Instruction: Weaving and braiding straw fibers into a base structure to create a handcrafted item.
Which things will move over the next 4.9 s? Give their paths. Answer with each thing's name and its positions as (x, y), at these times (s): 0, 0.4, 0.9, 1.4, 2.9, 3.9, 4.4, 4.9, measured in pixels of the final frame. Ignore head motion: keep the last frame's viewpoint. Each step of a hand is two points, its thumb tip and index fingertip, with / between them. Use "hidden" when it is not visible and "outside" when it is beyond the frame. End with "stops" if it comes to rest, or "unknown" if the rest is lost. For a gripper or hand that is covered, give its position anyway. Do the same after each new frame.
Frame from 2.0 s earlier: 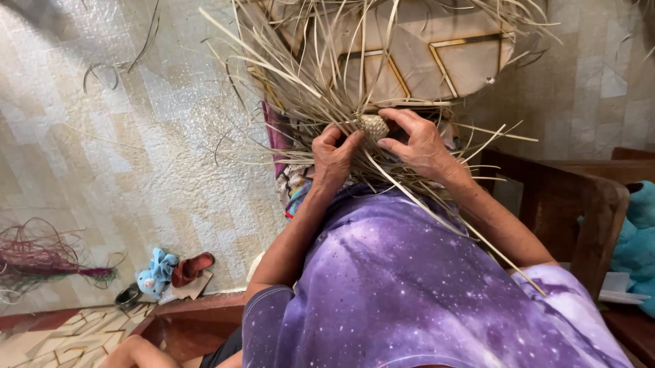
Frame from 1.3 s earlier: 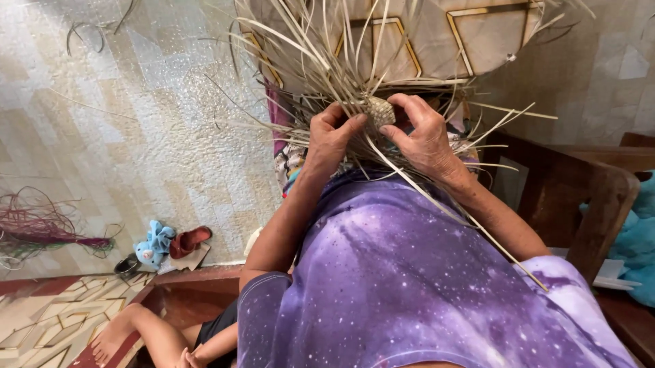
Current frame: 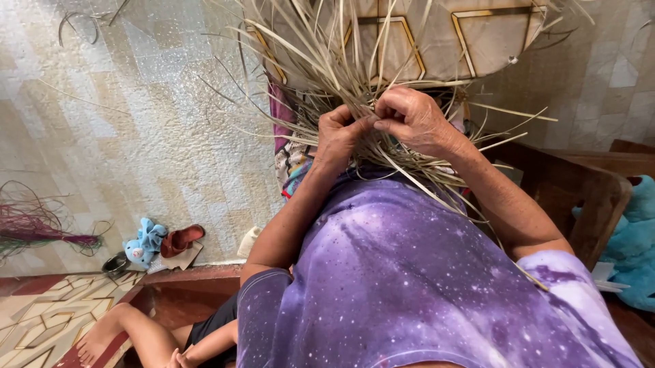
woven straw piece with loose strands: (368, 114) (382, 115) (376, 107) (372, 109) (373, 112) (360, 119) (380, 115) (381, 114)
left hand: (381, 117)/(376, 114) (370, 109)/(367, 115) (404, 177)/(410, 162) (349, 117)/(342, 120) (353, 126)/(352, 126) (355, 130)/(362, 130) (368, 126)/(368, 131) (373, 125)/(371, 130)
right hand: (372, 124)/(376, 115) (339, 191)/(336, 188) (389, 122)/(391, 90) (382, 123)/(382, 96) (384, 121)/(386, 98) (354, 118)/(358, 118) (374, 160)/(380, 160) (382, 138)/(380, 134)

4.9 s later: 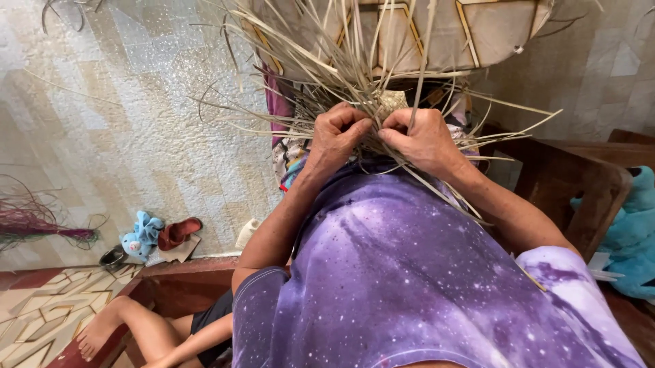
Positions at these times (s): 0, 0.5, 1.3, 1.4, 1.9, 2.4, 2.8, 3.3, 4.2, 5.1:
right hand: (381, 133)/(380, 128) (385, 132)/(385, 128) (379, 122)/(369, 100) (379, 116)/(370, 102) (371, 143)/(382, 139) (390, 138)/(393, 141) (388, 131)/(385, 128) (383, 118)/(376, 106) (390, 129)/(393, 123) (380, 101)/(376, 96)

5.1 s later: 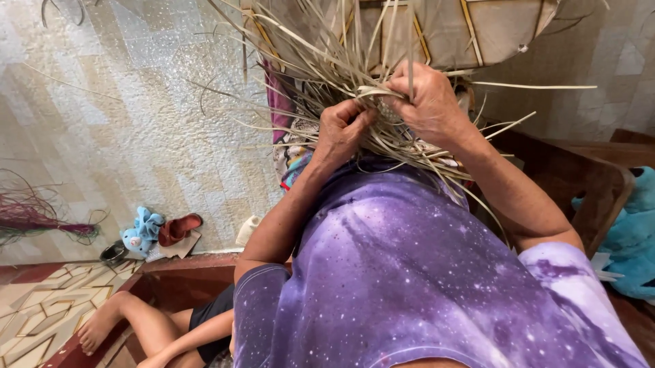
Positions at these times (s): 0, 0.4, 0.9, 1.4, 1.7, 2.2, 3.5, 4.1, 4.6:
woven straw piece with loose strands: (381, 107) (381, 107) (385, 106) (384, 101) (389, 106) (387, 115) (386, 106) (365, 105) (370, 110)
left hand: (375, 113)/(378, 110) (376, 111)/(373, 118) (388, 108)/(383, 119) (379, 105)/(368, 116) (380, 105)/(371, 112) (299, 27)/(304, 37) (382, 108)/(372, 104) (372, 109)/(357, 107) (372, 106)/(362, 106)
right hand: (383, 98)/(379, 93) (372, 98)/(378, 96) (388, 131)/(396, 123) (368, 152)/(370, 122) (384, 155)/(405, 138) (406, 147)/(405, 155) (407, 123)/(401, 120) (375, 104)/(360, 90) (372, 108)/(370, 102)

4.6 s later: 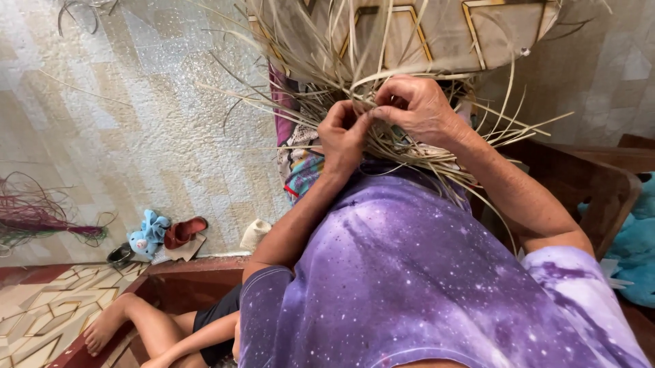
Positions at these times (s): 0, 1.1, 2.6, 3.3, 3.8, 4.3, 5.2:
woven straw piece with loose strands: (372, 112) (375, 107) (365, 115) (382, 112) (390, 112) (385, 115) (384, 108)
left hand: (375, 109)/(365, 108) (386, 188)/(374, 195) (360, 122)/(361, 122) (375, 125)/(374, 126) (376, 123)/(375, 124) (378, 126)/(377, 124) (375, 116)/(374, 123)
right hand: (375, 110)/(373, 105) (387, 122)/(384, 91) (350, 118)/(350, 111) (373, 155)/(379, 152) (387, 140)/(385, 133) (396, 125)/(383, 114) (384, 130)/(387, 127)

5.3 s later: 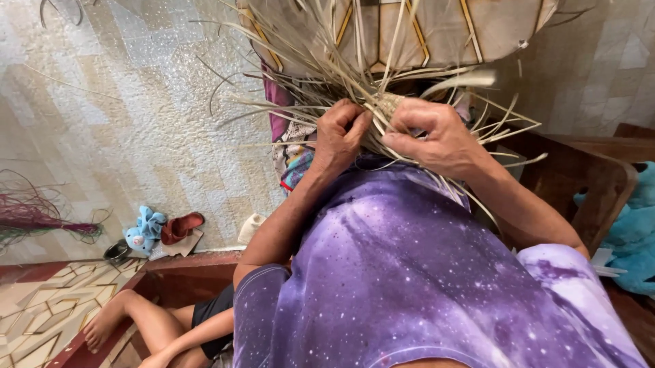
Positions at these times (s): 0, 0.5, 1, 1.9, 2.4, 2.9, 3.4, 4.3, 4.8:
left hand: (370, 112)/(367, 120) (373, 113)/(371, 117) (373, 117)/(364, 123) (371, 111)/(362, 126) (373, 112)/(360, 124) (366, 112)/(353, 129) (366, 115)/(371, 111) (380, 110)/(366, 110) (387, 96)/(384, 92)
right hand: (379, 138)/(390, 142) (388, 135)/(389, 127) (383, 114)/(365, 106) (391, 138)/(399, 135) (389, 131)/(382, 130) (387, 97)/(389, 97) (358, 102)/(360, 96) (366, 172)/(370, 124) (391, 145)/(401, 152)

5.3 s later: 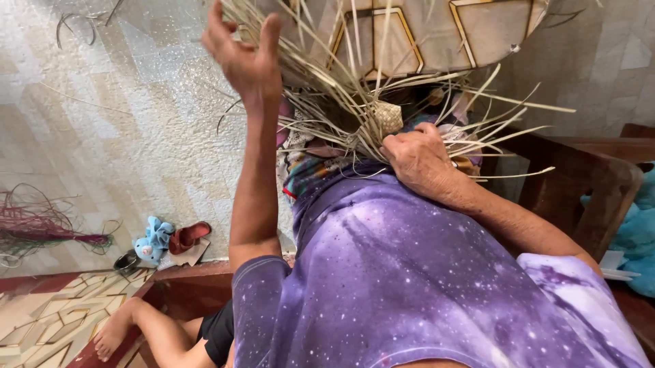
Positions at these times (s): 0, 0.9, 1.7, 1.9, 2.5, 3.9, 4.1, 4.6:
woven straw piece with loose strands: (382, 119) (376, 134) (386, 44) (379, 38) (370, 40) (388, 32) (388, 28) (385, 23)
left hand: (273, 14)/(216, 2) (376, 146)/(373, 142) (370, 91)/(372, 87) (374, 78)/(373, 64) (380, 82)/(376, 74) (387, 62)/(364, 44) (393, 67)/(381, 49) outside
right hand: (383, 146)/(396, 157) (402, 135)/(396, 137) (428, 63)/(434, 48) (419, 78)/(426, 62) (398, 45)/(358, 20) outside (400, 78)/(399, 35) (392, 79)/(398, 45)

